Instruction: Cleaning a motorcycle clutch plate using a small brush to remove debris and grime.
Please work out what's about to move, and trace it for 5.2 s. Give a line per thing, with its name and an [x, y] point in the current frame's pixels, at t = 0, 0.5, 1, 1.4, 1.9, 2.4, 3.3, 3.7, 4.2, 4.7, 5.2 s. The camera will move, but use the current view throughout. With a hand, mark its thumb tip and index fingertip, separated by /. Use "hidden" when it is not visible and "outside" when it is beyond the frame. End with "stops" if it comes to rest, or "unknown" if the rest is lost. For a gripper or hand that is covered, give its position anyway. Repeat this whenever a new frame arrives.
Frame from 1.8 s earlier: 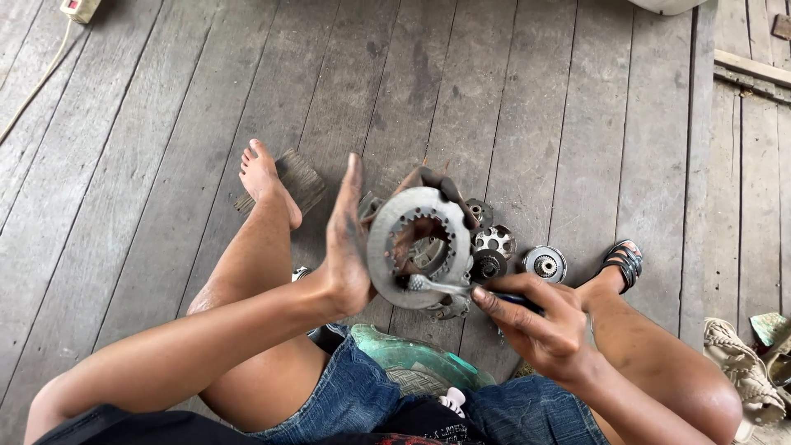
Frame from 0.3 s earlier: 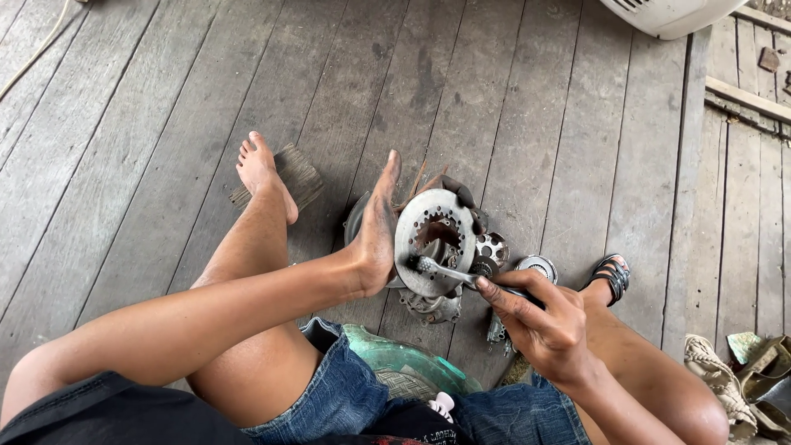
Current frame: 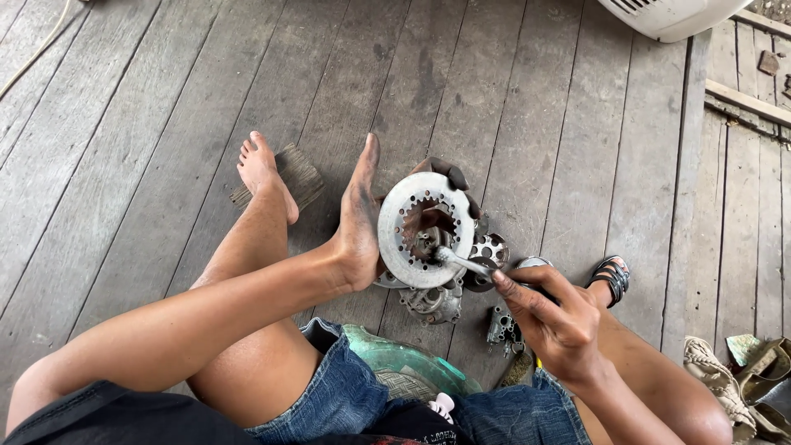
toothed steel clutch plate: [426, 230] [443, 251] [450, 260] [452, 268] [438, 248] [421, 236] [441, 253] [421, 243] [453, 255] [439, 235] [430, 242]
small toothbrush with dark handle: [488, 272] [506, 253] [503, 256] [487, 272] [515, 251] [495, 293] [501, 239] [498, 268] [488, 267] [506, 249] [488, 304]
left hand: [358, 145]/[434, 160] [369, 164]/[461, 166] [408, 167]/[481, 191] [413, 207]/[461, 181] [375, 165]/[460, 168] [337, 150]/[437, 159] [383, 175]/[459, 190] [344, 151]/[443, 172] [404, 164]/[495, 197] [368, 151]/[470, 172] [357, 176]/[455, 165]
right hand: [504, 290]/[496, 278] [519, 271]/[514, 258] [514, 274]/[511, 263] [498, 286]/[492, 278] [525, 270]/[523, 256] [505, 307]/[500, 297] [510, 270]/[505, 246] [506, 295]/[502, 280] [497, 283]/[491, 272] [511, 270]/[510, 252] [492, 312]/[487, 309]

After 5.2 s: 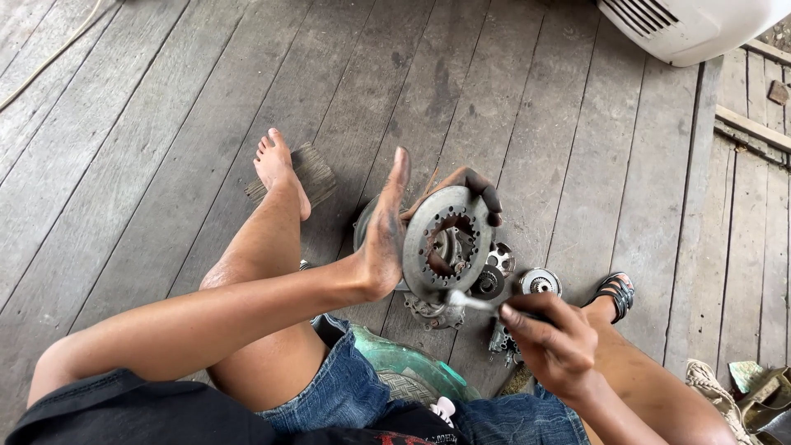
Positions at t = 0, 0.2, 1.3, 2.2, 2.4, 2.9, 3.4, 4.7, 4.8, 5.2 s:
toothed steel clutch plate: [447, 244] [454, 249] [447, 233] [437, 189] [455, 211] [480, 230] [438, 186] [421, 204] [429, 214] [463, 249]
small toothbrush with dark handle: [499, 309] [483, 312] [486, 282] [506, 260] [494, 274] [542, 229] [523, 256] [504, 274] [488, 293] [508, 262]
left hand: [382, 175]/[474, 170] [409, 166]/[499, 186] [388, 154]/[485, 183] [361, 130]/[455, 122] [391, 166]/[479, 156] [437, 182]/[517, 179] [347, 146]/[461, 131] [345, 164]/[429, 133] [360, 165]/[456, 158] [429, 189]/[499, 212]
right hand: [503, 317]/[499, 314] [492, 317]/[482, 313] [494, 293]/[490, 282] [509, 278]/[507, 269] [501, 284]/[496, 274] [541, 245]/[545, 237] [525, 275]/[525, 263] [509, 292]/[507, 284] [500, 305]/[492, 300] [514, 276]/[511, 267]

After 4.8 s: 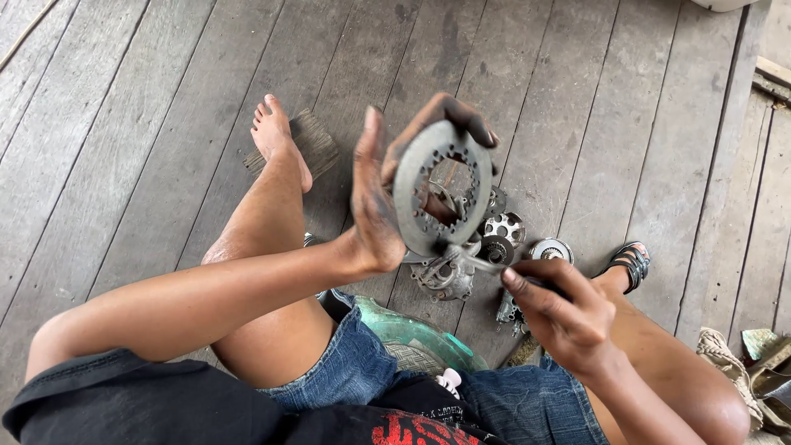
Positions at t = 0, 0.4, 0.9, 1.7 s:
toothed steel clutch plate: [442, 188] [479, 226] [457, 195] [477, 243]
small toothbrush with dark handle: [501, 271] [525, 239] [539, 225] [526, 216]
left hand: [367, 131]/[475, 124] [443, 159]/[520, 186] [393, 134]/[495, 145] [442, 221]/[508, 184]
right hand: [513, 283]/[505, 278] [529, 254]/[528, 244] [543, 246]/[544, 231] [532, 242]/[530, 222]

